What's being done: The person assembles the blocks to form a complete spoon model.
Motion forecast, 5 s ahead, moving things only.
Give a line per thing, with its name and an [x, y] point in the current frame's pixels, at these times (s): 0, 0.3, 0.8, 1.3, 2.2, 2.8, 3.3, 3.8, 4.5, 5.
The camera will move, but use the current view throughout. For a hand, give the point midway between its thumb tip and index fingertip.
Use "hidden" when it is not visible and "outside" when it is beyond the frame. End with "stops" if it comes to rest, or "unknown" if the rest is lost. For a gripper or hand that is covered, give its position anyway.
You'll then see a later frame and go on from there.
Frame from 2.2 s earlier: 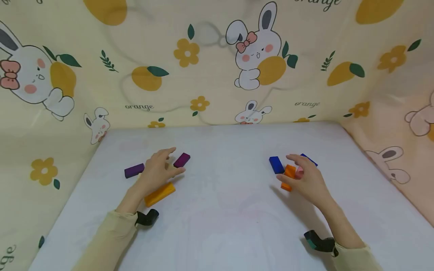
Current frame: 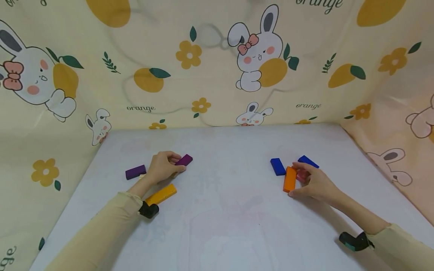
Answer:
orange block: [290, 179] [281, 174] [233, 184] [227, 184] stops
magenta-purple block: [184, 161] [183, 161] [184, 161] [184, 161] [184, 161] [184, 161] [198, 157] [215, 159] [221, 163] [224, 166]
left hand: [188, 163] [187, 163] [187, 163] [187, 163] [187, 163] [188, 163] [200, 158] [217, 159] [224, 163] [225, 166]
right hand: [293, 178] [285, 172] [238, 181] [230, 180] [234, 180] stops

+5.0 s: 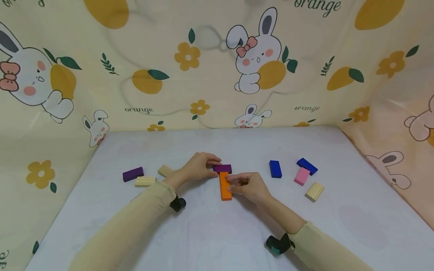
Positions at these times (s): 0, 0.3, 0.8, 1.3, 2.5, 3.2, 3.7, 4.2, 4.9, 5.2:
blue block: [275, 169] [275, 169] [275, 169] [275, 169] [275, 169] [275, 169] [275, 169] [270, 166] [243, 205] [235, 213]
left hand: [224, 168] [224, 168] [224, 168] [228, 174] [229, 177] stops
right hand: [232, 185] [232, 185] [231, 185] [232, 185] [263, 175] [278, 167] [280, 170] [275, 168] [248, 206] [240, 214]

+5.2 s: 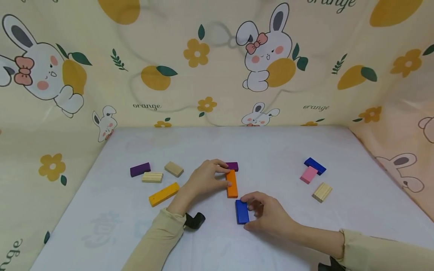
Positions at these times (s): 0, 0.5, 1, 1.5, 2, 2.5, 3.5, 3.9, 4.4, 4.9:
right hand: [246, 213] [242, 209] [241, 211] [242, 212] [241, 212] [240, 211] [289, 184] [327, 185] [323, 195] [321, 194]

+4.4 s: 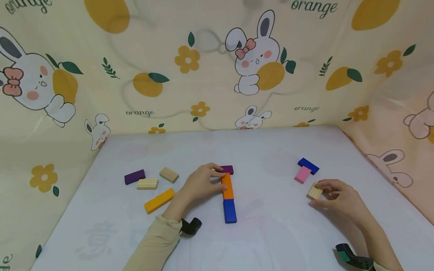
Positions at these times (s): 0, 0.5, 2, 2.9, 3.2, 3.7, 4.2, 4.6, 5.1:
natural wood block: [315, 191] [314, 192] [239, 239] [232, 235] stops
right hand: [316, 194] [315, 193] [241, 241] [235, 241] [235, 240] [235, 240] [238, 215] [234, 211] [233, 212]

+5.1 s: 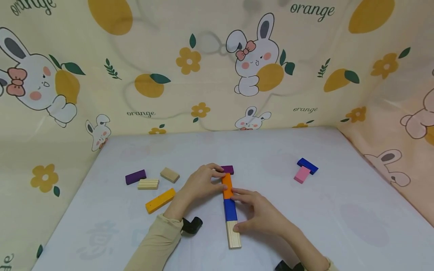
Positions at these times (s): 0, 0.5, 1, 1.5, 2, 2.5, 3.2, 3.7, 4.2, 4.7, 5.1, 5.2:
long yellow block: [161, 200] [161, 200] [161, 200] [161, 200] [161, 200] [161, 200] [161, 200] [161, 200] [161, 199] [160, 198] [160, 194] [161, 190]

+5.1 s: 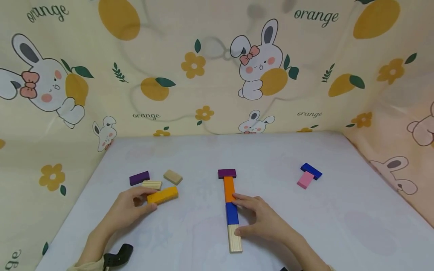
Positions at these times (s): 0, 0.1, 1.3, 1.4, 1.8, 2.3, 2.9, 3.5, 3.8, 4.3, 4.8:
long yellow block: [163, 196] [164, 192] [224, 163] [224, 163] [226, 163] stops
left hand: [162, 199] [164, 196] [222, 163] [222, 163] [223, 164] [223, 165] [224, 166] [224, 166] [226, 168] [235, 186] [234, 188]

